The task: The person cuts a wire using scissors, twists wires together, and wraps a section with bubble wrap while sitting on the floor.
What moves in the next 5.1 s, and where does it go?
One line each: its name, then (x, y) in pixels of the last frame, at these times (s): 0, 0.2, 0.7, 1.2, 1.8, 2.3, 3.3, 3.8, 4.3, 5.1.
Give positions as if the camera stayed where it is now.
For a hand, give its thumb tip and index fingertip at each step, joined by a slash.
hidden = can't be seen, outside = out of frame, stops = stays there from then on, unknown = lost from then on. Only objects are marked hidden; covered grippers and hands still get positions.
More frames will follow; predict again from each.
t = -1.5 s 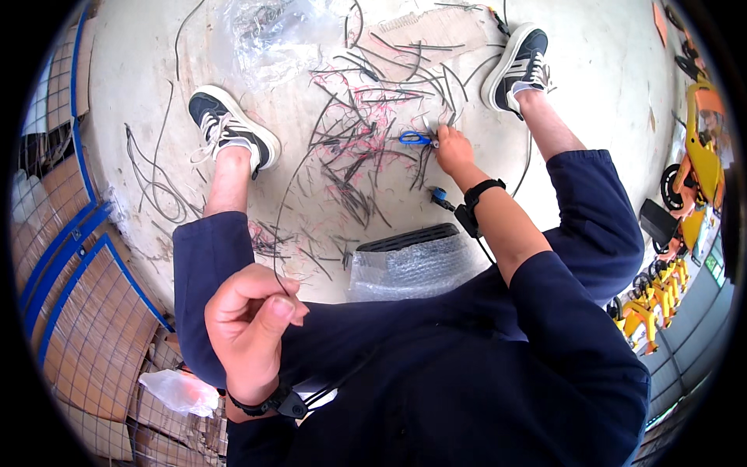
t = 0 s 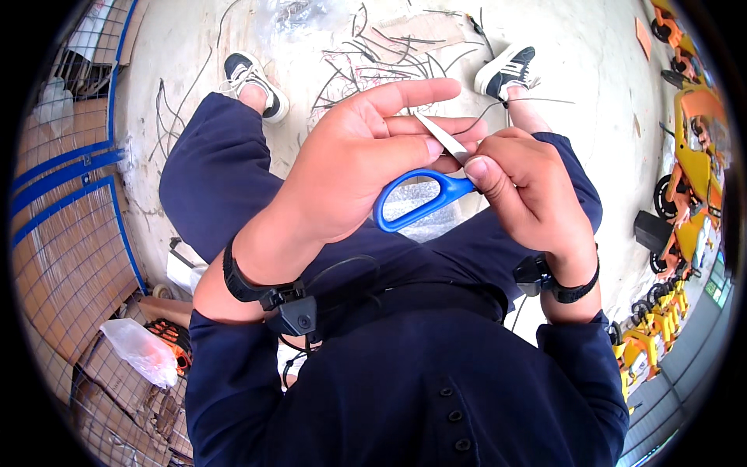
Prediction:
blue-handled scissors: (472, 182) (465, 182) (469, 182) (475, 180) (477, 181) (480, 179) (505, 178) (470, 180) stops
thin black wire: (488, 109) (480, 106) (484, 114) (484, 104) (483, 110) (481, 111) (479, 112) (472, 101) (481, 111) (481, 112)
left hand: (437, 140)/(457, 89) (428, 142)/(448, 87) (437, 142)/(453, 96) (436, 139)/(448, 89) (439, 141)/(450, 94) (437, 141)/(447, 101) (428, 126)/(436, 87) (430, 134)/(435, 82) (427, 137)/(433, 86) (429, 126)/(428, 75)
right hand: (466, 166)/(482, 180) (459, 166)/(475, 177) (464, 165)/(480, 175) (470, 163)/(487, 172) (472, 165)/(489, 175) (474, 162)/(492, 173) (505, 164)/(506, 167) (462, 163)/(479, 172) (468, 161)/(481, 170) (469, 163)/(478, 171)

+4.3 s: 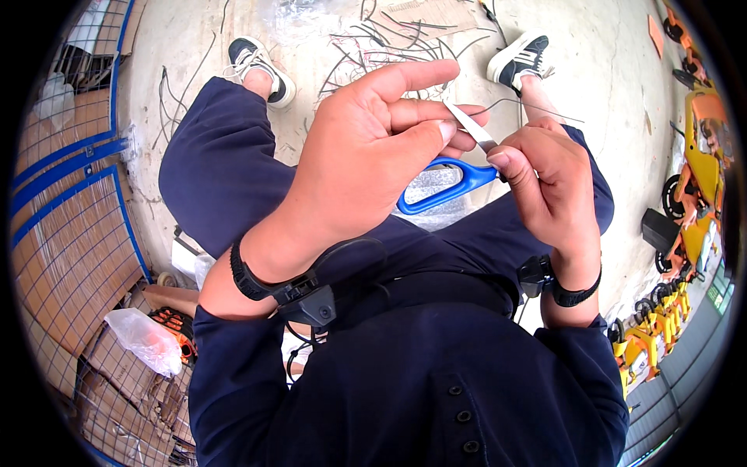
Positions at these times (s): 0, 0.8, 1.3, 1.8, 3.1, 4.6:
blue-handled scissors: (495, 170) (492, 173) (486, 176) (527, 105) (480, 178) (479, 168)
thin black wire: (503, 99) (503, 101) (501, 99) (476, 103) (505, 115) (493, 95)
left hand: (445, 125)/(452, 70) (448, 113)/(447, 58) (451, 125)/(450, 62) (448, 125)/(443, 56) (453, 128)/(472, 113) (450, 111)/(467, 103)
right hand: (487, 152)/(500, 162) (489, 154)/(497, 163) (480, 158)/(495, 170) (503, 94)/(476, 101) (477, 159)/(486, 168) (472, 141)/(486, 158)

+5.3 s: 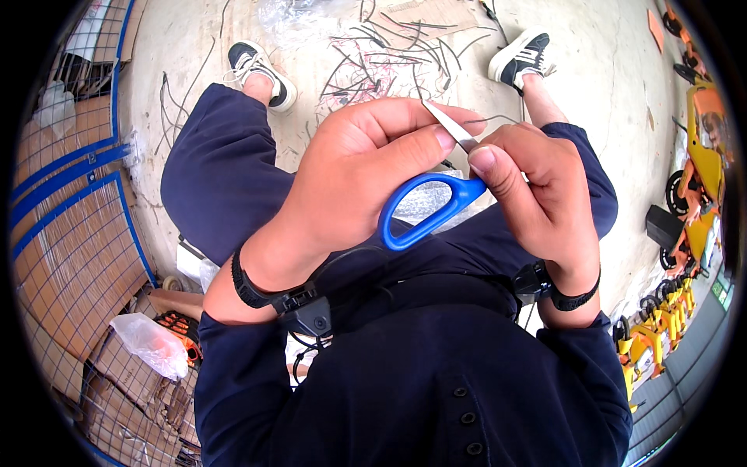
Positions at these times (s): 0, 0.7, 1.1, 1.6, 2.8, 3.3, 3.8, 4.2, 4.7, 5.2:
blue-handled scissors: (479, 182) (559, 157) (544, 97) (536, 81) (491, 173) (497, 171) (538, 146) (480, 176) stops
thin black wire: (500, 117) (496, 100) (484, 115) (476, 104) (470, 79) (472, 78) (473, 83) (481, 79) (467, 78) (475, 80)
left hand: (447, 129)/(471, 117) (443, 121)/(463, 104) (455, 138)/(474, 124) (447, 132)/(474, 121) (450, 130)/(466, 124) (448, 127)/(461, 124) (445, 127)/(457, 108) (439, 129)/(455, 111) (441, 127)/(457, 121) (436, 123)/(456, 114)
right hand: (469, 154)/(487, 170) (564, 129)/(520, 149) (510, 76)/(500, 101) (492, 78)/(487, 87) (482, 144)/(499, 161) (488, 143)/(497, 154) (532, 118)/(533, 145) (469, 147)/(480, 159) (472, 142)/(486, 156) (473, 141)/(488, 161)

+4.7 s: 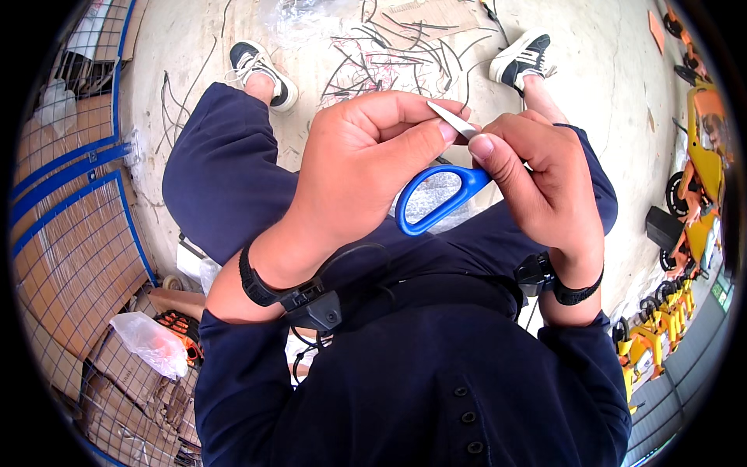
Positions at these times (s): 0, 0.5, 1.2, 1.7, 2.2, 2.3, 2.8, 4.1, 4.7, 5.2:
blue-handled scissors: (484, 174) (488, 174) (491, 169) (493, 170) (518, 145) (531, 140) (486, 175) (445, 111) (404, 131) (404, 131)
thin black wire: (469, 79) (477, 81) (491, 92) (495, 89) (487, 95) (490, 90) (490, 84) (356, 79) (370, 70) (400, 70)
left hand: (443, 128)/(459, 122) (438, 124)/(458, 114) (449, 122)/(469, 114) (449, 124)/(466, 127) (451, 126)/(462, 112) (449, 128)/(462, 110) (447, 128)/(457, 112) (331, 91)/(346, 89) (355, 85)/(363, 82) (389, 109)/(388, 98)
right hand: (473, 142)/(488, 156) (475, 142)/(489, 161) (478, 140)/(492, 157) (477, 139)/(493, 155) (508, 116)/(510, 140) (520, 114)/(520, 142) (470, 146)/(480, 158) (443, 125)/(447, 122) (418, 90)/(415, 91) (413, 105)/(408, 88)

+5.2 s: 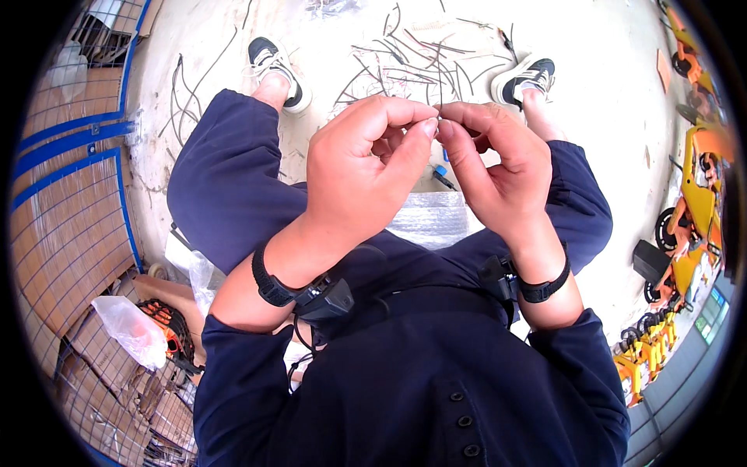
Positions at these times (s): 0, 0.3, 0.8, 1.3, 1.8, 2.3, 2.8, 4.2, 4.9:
thin black wire: (440, 93) (436, 96) (431, 94) (431, 103) (427, 112) (440, 112) (435, 111) (458, 142) (459, 157)
left hand: (425, 129)/(426, 119) (423, 129)/(424, 120) (421, 133)/(423, 119) (418, 142)/(425, 125) (416, 136)/(426, 122) (426, 138)/(429, 129) (421, 136)/(428, 126) (436, 151)/(443, 144) (438, 166)/(440, 159)
right hand: (446, 128)/(445, 112) (447, 127)/(445, 111) (447, 129)/(445, 110) (442, 135)/(447, 128) (470, 113)/(475, 114) (454, 127)/(455, 112) (450, 137)/(451, 124) (474, 153)/(475, 144) (479, 161)/(481, 151)

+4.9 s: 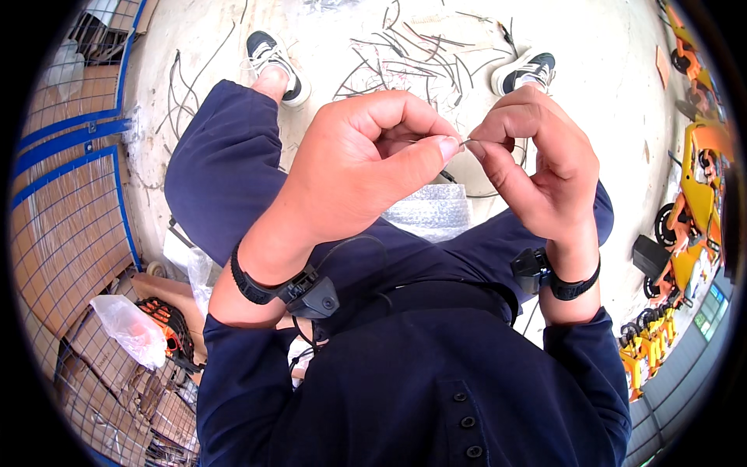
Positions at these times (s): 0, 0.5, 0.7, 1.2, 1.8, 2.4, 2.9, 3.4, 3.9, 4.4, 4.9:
thin black wire: (466, 142) (458, 142) (458, 143) (468, 107) (458, 100) (447, 111) (447, 111) (446, 103) (439, 104) (440, 121) (448, 120)
left hand: (445, 151)/(447, 144) (442, 147)/(443, 141) (440, 149)/(440, 140) (441, 130)/(450, 127) (436, 125)/(438, 117) (433, 131)/(433, 129) (436, 130)/(436, 126) (432, 122)/(437, 120) (429, 126)/(431, 125) (428, 134)/(430, 133) (430, 136)/(432, 131)
right hand: (486, 147)/(489, 135) (471, 151)/(472, 145) (469, 152)/(470, 148) (483, 118)/(490, 102) (468, 127)/(473, 111) (465, 132)/(467, 119) (463, 123)/(470, 118) (468, 124)/(468, 111) (456, 134)/(459, 119) (455, 137)/(463, 131) (466, 121)/(473, 122)

